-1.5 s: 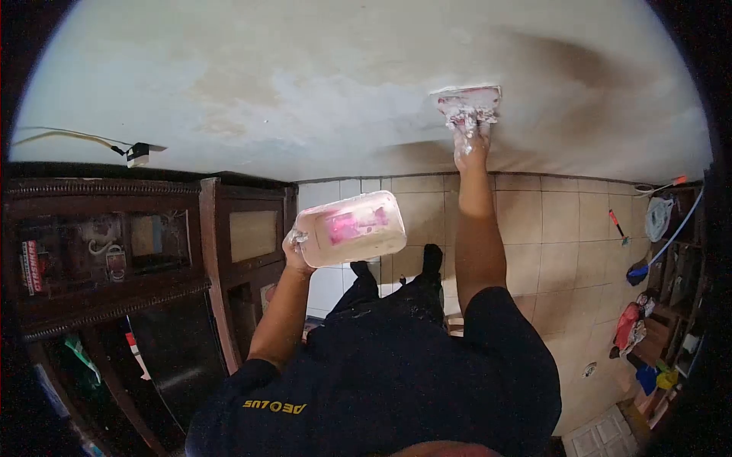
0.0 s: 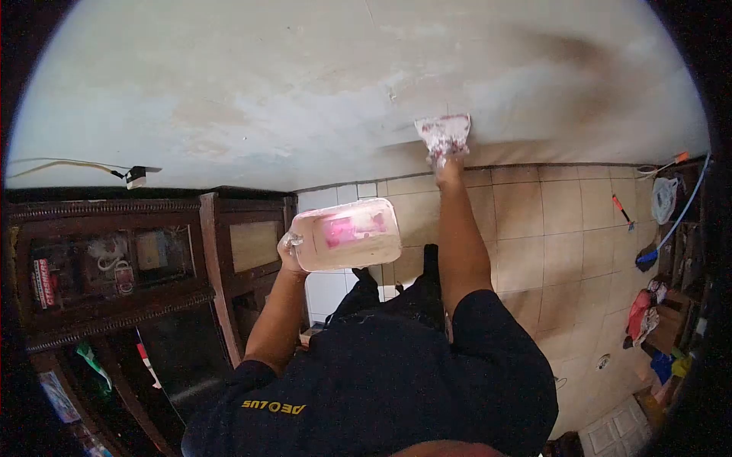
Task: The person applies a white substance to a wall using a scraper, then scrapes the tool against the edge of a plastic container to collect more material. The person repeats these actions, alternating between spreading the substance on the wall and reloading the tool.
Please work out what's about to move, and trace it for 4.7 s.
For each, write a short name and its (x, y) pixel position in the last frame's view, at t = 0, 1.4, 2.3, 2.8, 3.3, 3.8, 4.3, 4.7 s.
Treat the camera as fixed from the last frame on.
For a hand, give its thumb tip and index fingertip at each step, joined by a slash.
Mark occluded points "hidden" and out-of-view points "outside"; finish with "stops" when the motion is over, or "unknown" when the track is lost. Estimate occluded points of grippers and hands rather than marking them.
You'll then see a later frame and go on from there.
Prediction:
pink plastic container: (347, 234) (343, 233) (339, 238) (340, 236) (337, 238) (335, 244) (320, 249) (318, 252)
putty-covered red scraper: (444, 133) (427, 133) (471, 95) (453, 128) (423, 140) (425, 122) (411, 104) (424, 146)
left hand: (287, 233)/(310, 219) (290, 237)/(308, 224) (288, 237)/(303, 235) (289, 235)/(304, 231) (288, 235)/(305, 231) (284, 244)/(303, 233) (275, 242)/(289, 245) (272, 246)/(288, 243)
right hand: (444, 141)/(443, 142) (433, 134)/(418, 136) (470, 110)/(465, 105) (450, 140)/(447, 132) (426, 156)/(430, 151) (447, 145)/(436, 132) (423, 122)/(421, 114) (432, 167)/(435, 158)

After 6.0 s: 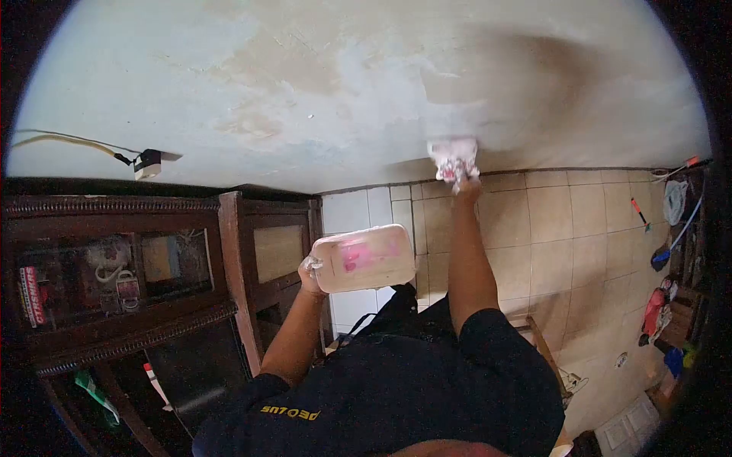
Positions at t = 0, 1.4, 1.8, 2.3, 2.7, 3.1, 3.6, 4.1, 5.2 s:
pink plastic container: (363, 257) (353, 262) (360, 256) (363, 257) (387, 247) (443, 212) (454, 211) (421, 231) (418, 233)
putty-covered red scraper: (454, 157) (457, 152) (485, 88) (492, 128) (503, 148) (543, 170) (540, 203) (502, 209) (524, 122)
left hand: (311, 253)/(329, 252) (302, 263)/(322, 248) (302, 261)/(324, 245) (313, 257)/(329, 242) (334, 242)/(350, 237) (389, 205)/(404, 195) (391, 198)/(410, 187) (366, 226)/(388, 215) (363, 240)/(381, 222)
right hand: (457, 169)/(463, 166) (472, 164)/(470, 158) (493, 106)/(496, 100) (511, 161)/(509, 143) (516, 162)/(512, 158) (563, 195)/(554, 184) (583, 229)/(566, 210) (542, 224)/(524, 210) (544, 148)/(537, 139)

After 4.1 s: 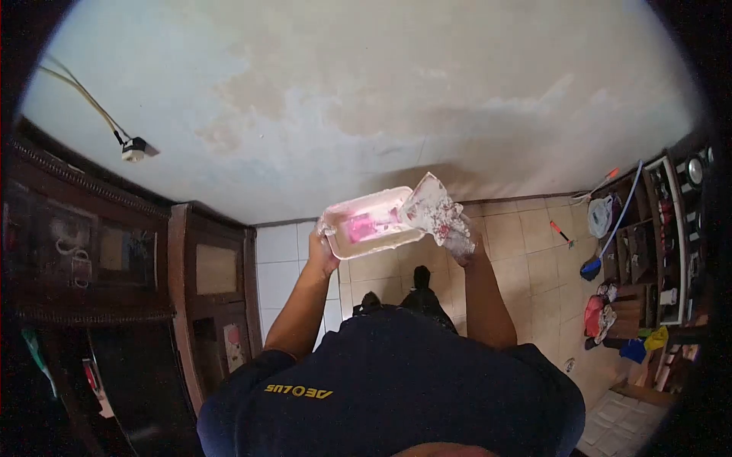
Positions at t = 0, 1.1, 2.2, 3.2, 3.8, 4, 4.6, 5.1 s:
pink plastic container: (371, 223) (364, 232) (352, 244) (346, 228) (349, 233) (349, 234) (348, 241) (346, 247)
putty-covered red scraper: (430, 207) (446, 151) (421, 159) (392, 224) (425, 192) (442, 186) (393, 228) (393, 218)
left hand: (328, 219)/(344, 212) (322, 235)/(334, 223) (312, 245)/(324, 236) (317, 233)/(321, 221) (307, 245)/(313, 232) (311, 245)/(313, 234) (326, 258)/(318, 241) (327, 267)/(321, 248)
right hand: (462, 214)/(448, 207) (462, 170)/(456, 163) (427, 166)/(426, 163) (411, 218)/(404, 214) (443, 199)/(435, 198) (451, 204)/(436, 205) (412, 220)/(400, 218) (412, 215)/(410, 211)

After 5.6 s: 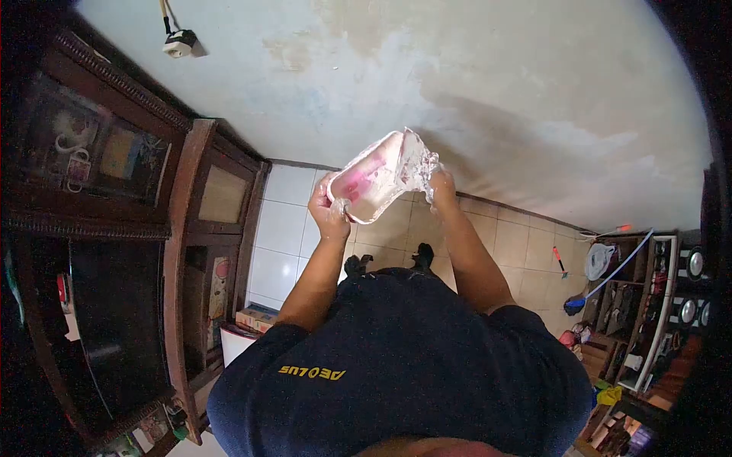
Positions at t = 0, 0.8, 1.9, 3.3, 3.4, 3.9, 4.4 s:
pink plastic container: (368, 177) (378, 179) (373, 183) (380, 189) stops
putty-covered red scraper: (416, 163) (447, 181) (438, 168) (465, 158) (470, 152) (413, 189) (419, 205)
left hand: (342, 193)/(339, 175) (343, 190)/(340, 169) (344, 194)/(337, 175) (344, 185)/(343, 169) (345, 183)/(348, 169) (353, 171)/(361, 164) (357, 173)/(361, 170)
right hand: (434, 166)/(432, 168) (451, 188)/(437, 193) (436, 179)/(431, 187) (488, 151)/(489, 146) (492, 144)/(492, 134) (413, 182)/(414, 176) (419, 187)/(416, 179)

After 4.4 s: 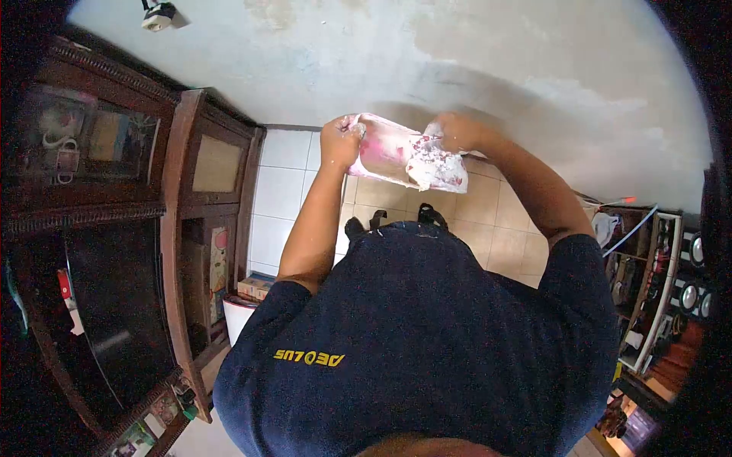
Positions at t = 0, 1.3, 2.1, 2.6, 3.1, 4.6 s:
pink plastic container: (388, 152) (383, 141) (417, 139) (387, 153) (362, 151) (358, 143)
putty-covered red scraper: (436, 166) (456, 138) (522, 114) (492, 70) (450, 77) (451, 107)
left hand: (359, 127)/(364, 123) (348, 126)/(359, 114) (366, 126)/(370, 113) (340, 147)/(345, 135) (313, 145)/(319, 135) (305, 138)/(312, 126)
right hand: (436, 144)/(431, 135) (493, 164)/(460, 150) (534, 137)/(531, 105) (488, 81)/(497, 72) (445, 87)/(457, 88) (472, 129)/(430, 124)

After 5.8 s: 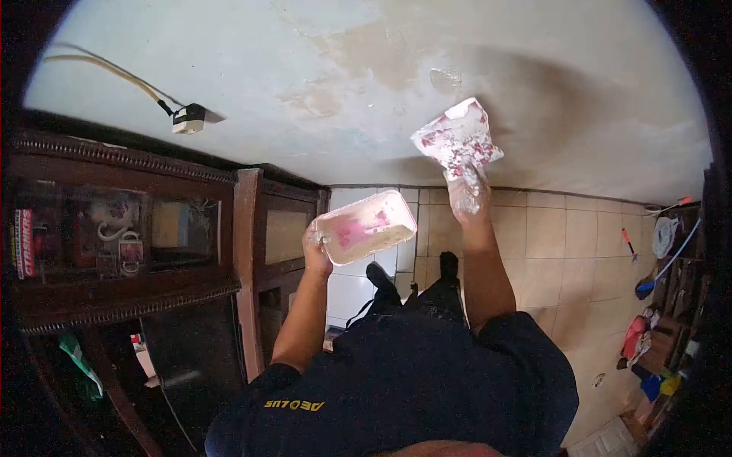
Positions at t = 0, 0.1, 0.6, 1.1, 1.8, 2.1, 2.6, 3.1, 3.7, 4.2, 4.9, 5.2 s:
pink plastic container: (365, 226) (362, 228) (361, 230) (363, 226) (363, 228) (362, 228) (362, 227) (362, 226) (364, 226) (354, 226) (336, 226) (332, 222)
putty-covered red scraper: (457, 136) (457, 123) (452, 133) (465, 116) (443, 129) (449, 134) (435, 148) (487, 76) (442, 70) (426, 158) (429, 152) (458, 77)
left hand: (323, 230)/(331, 218) (321, 228)/(330, 218) (322, 232)/(330, 222) (326, 227)/(333, 216) (325, 227)/(333, 219) (323, 227)/(333, 219) (322, 227)/(330, 217) (323, 226)/(332, 217) (325, 223)/(334, 215) (315, 225)/(324, 217) (300, 221)/(310, 212) (296, 214)/(305, 207)
right hand: (471, 160)/(462, 149) (456, 147)/(454, 135) (452, 150)/(452, 145) (462, 123)/(463, 122) (442, 140)/(442, 137) (445, 159)/(446, 147) (438, 164)/(439, 157) (484, 96)/(486, 91) (444, 94)/(445, 87) (435, 172)/(433, 169) (431, 166)/(433, 161) (477, 113)/(474, 100)

